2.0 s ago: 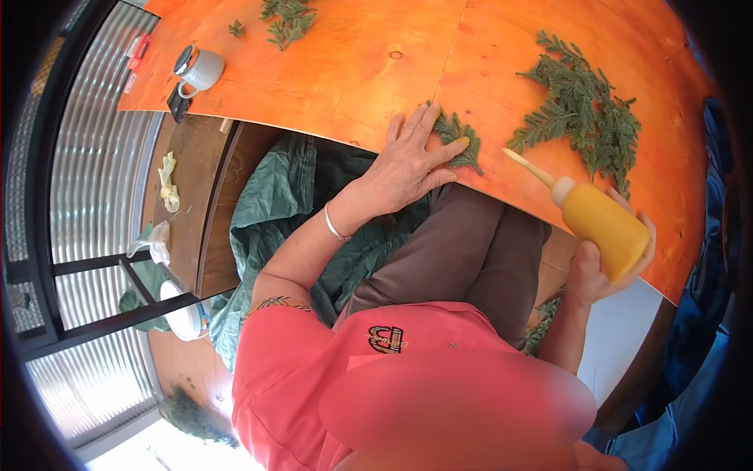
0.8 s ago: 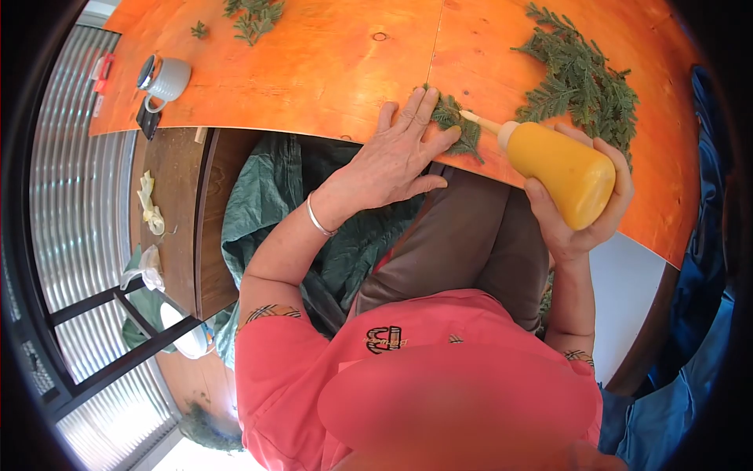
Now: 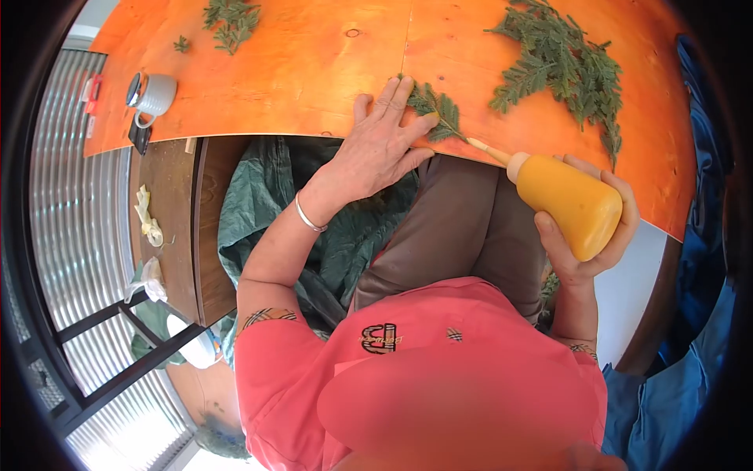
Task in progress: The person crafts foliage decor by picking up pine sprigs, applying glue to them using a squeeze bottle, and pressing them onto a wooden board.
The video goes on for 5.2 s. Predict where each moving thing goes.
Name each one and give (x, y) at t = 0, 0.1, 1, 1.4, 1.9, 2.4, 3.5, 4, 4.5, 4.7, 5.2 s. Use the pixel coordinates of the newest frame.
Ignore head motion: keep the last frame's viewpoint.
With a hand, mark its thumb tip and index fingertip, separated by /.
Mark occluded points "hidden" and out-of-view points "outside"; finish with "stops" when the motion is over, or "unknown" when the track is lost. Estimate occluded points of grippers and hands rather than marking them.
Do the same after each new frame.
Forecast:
yellow glue squeeze bottle: (567, 201) (582, 220) (643, 257) (622, 200) (606, 166) (625, 180) (656, 221) (648, 225) (653, 223) stops
green pine sprig: (433, 110) (421, 126) hidden hidden hidden hidden hidden hidden hidden hidden hidden
green pine sprig: (520, 82) (520, 82) (502, 145) (492, 131) (490, 131) (495, 131) hidden hidden hidden hidden hidden
green pine sprig: hidden hidden hidden hidden hidden hidden hidden (490, 108) (527, 116) (534, 127) (517, 133)
green pine sprig: hidden hidden hidden hidden hidden hidden hidden (458, 98) (478, 80) stops
left hand: (423, 155)/(432, 119) (414, 166)/(422, 133) (455, 155)/(483, 136) (479, 183)/(492, 147) (481, 185)/(492, 150) (482, 180)/(491, 150) (492, 37)/(492, 16) (486, 144)/(471, 147) (523, 136)/(516, 128) (517, 133)/(524, 113) (513, 189)/(522, 152)
right hand: (531, 215)/(611, 169) (547, 237)/(625, 196) (636, 279)/(673, 241) (608, 222)/(656, 173) (587, 178)/(638, 137) (607, 191)/(655, 151) (647, 237)/(679, 205) (643, 238)/(674, 207) (652, 233)/(676, 209) (656, 232)/(679, 212) (657, 231)/(677, 203)

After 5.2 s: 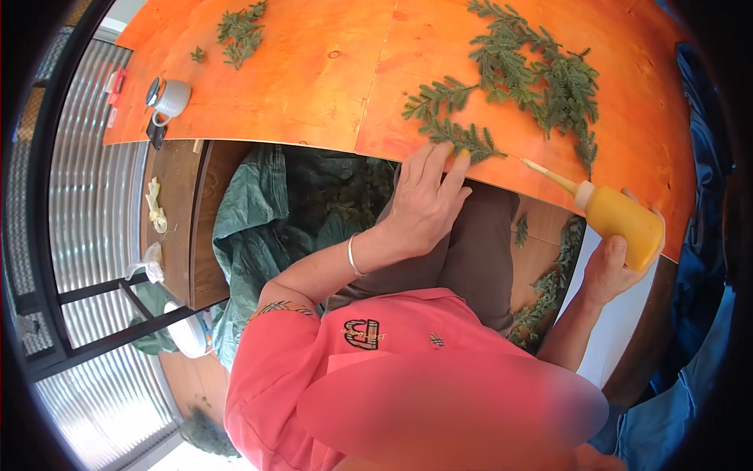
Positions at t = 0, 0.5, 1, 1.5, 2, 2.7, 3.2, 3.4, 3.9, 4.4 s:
yellow glue squeeze bottle: (624, 223) (590, 172) (567, 148) (598, 171) (623, 199) (631, 227) (618, 216) (616, 213) (584, 193) (526, 153)
green pine sprig: (464, 139) (466, 130) (464, 129) (473, 131) (438, 165) hidden hidden hidden hidden hidden
green pine sprig: (439, 98) (439, 98) (439, 98) (439, 98) (439, 98) (437, 138) (437, 142) (437, 137) (442, 142) (442, 141)
left hand: (463, 194)/(466, 157) (462, 187)/(472, 154) (459, 185)/(470, 154) (461, 176)/(471, 152) (398, 179)/(423, 173) (403, 147)/(421, 136) (412, 155)/(418, 140) (420, 156)/(423, 137) (428, 192)/(442, 157) (429, 193)/(439, 158)
right hand: (618, 233)/(652, 205) (577, 186)/(627, 149) (548, 158)/(601, 119) (580, 176)/(631, 142) (615, 203)/(653, 180) (624, 237)/(663, 211) (608, 230)/(653, 197) (604, 227)/(652, 193) (570, 214)/(624, 165) (498, 175)/(567, 115)

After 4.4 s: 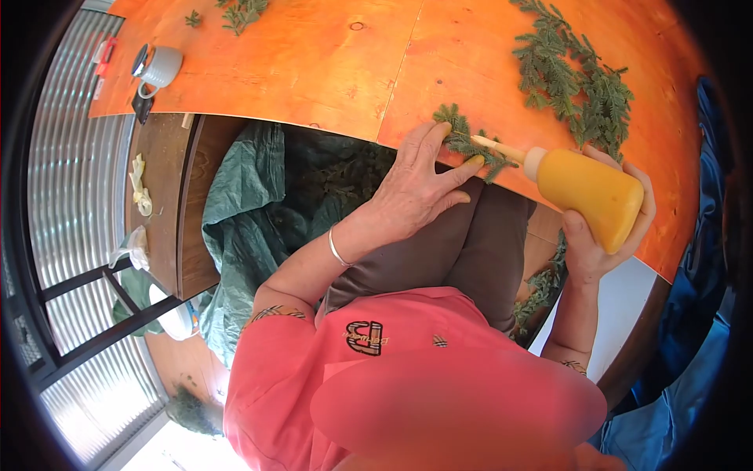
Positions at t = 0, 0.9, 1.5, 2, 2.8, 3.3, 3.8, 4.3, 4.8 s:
yellow glue squeeze bottle: (588, 192) (627, 210) (640, 257) (651, 273) (651, 271) (650, 234) (647, 226) (605, 192) (608, 209)
green pine sprig: (473, 140) (470, 143) (375, 206) hidden hidden hidden hidden hidden hidden
green pine sprig: hidden hidden hidden (563, 68) (489, 143) (507, 133) (503, 132) stops
left hand: (459, 198)/(477, 164) (458, 191)/(481, 163) (353, 216)/(369, 206) (564, 75)/(535, 63) (455, 180)/(473, 149) (505, 206)/(517, 142) (499, 205)/(516, 156) (493, 207)/(521, 161) (482, 210)/(518, 168)
right hand: (560, 213)/(631, 160) (613, 225)/(659, 181) (633, 272)/(667, 238) (647, 287)/(675, 260) (646, 290)/(681, 255) (646, 246)/(680, 216) (639, 239)/(676, 209) (568, 201)/(643, 164) (574, 220)/(648, 181)

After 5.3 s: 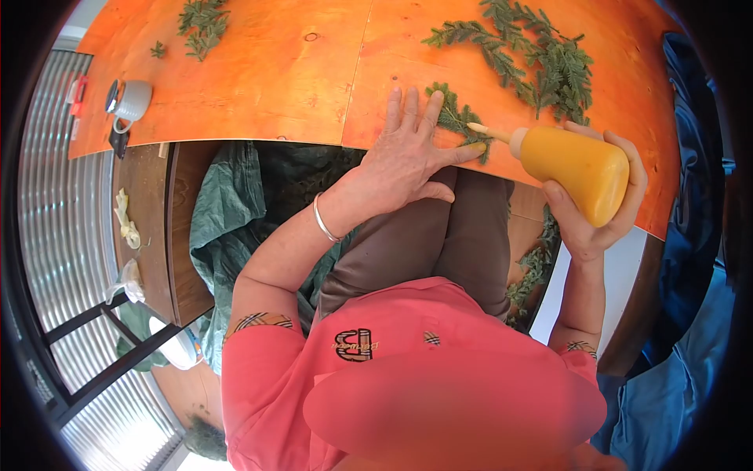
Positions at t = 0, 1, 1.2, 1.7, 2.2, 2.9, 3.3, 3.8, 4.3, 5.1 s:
yellow glue squeeze bottle: (573, 168) (631, 226) (628, 228) (630, 231) (602, 199) (516, 118) (536, 87) (584, 101) (565, 116) (518, 126)
green pine sprig: (459, 120) (340, 191) hidden hidden hidden hidden hidden hidden hidden hidden
green pine sprig: (455, 33) (455, 33) (455, 33) (430, 105) (420, 114) (404, 115) (417, 118) (414, 114) (411, 116) (408, 117)
green pine sprig: (505, 67) (505, 67) (505, 67) (485, 97) (471, 96) (459, 97) stops
left hand: (450, 192)/(482, 147) (345, 264)/(351, 225) (381, 119)/(374, 93) (401, 108)/(419, 95) (411, 169)/(413, 128) (407, 175)/(409, 127) (406, 177)/(408, 130) (414, 169)/(408, 121) (428, 174)/(418, 128) (426, 177)/(418, 129)
right hand: (539, 184)/(610, 129) (618, 240)/(659, 206) (616, 241)/(657, 208) (619, 244)/(660, 216) (583, 221)/(641, 168) (490, 139)/(550, 67) (524, 99)/(556, 36) (569, 110)/(618, 60) (550, 130)/(599, 70) (491, 153)/(553, 73)

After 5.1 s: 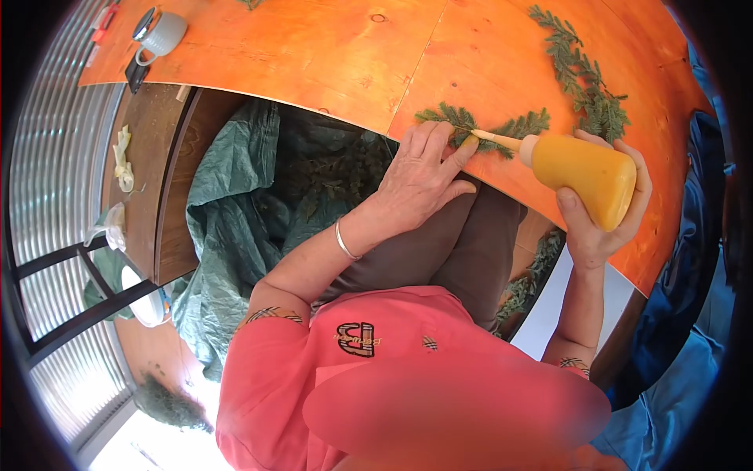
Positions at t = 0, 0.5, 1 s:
yellow glue squeeze bottle: (582, 173) (613, 191) (644, 220)
green pine sprig: (459, 127) (462, 126) (487, 109)
left hand: (466, 189)/(474, 143) (462, 182)/(475, 145) (458, 119)/(465, 109)
right hand: (553, 189)/(621, 138) (589, 202)/(650, 160) (639, 227)/(675, 203)

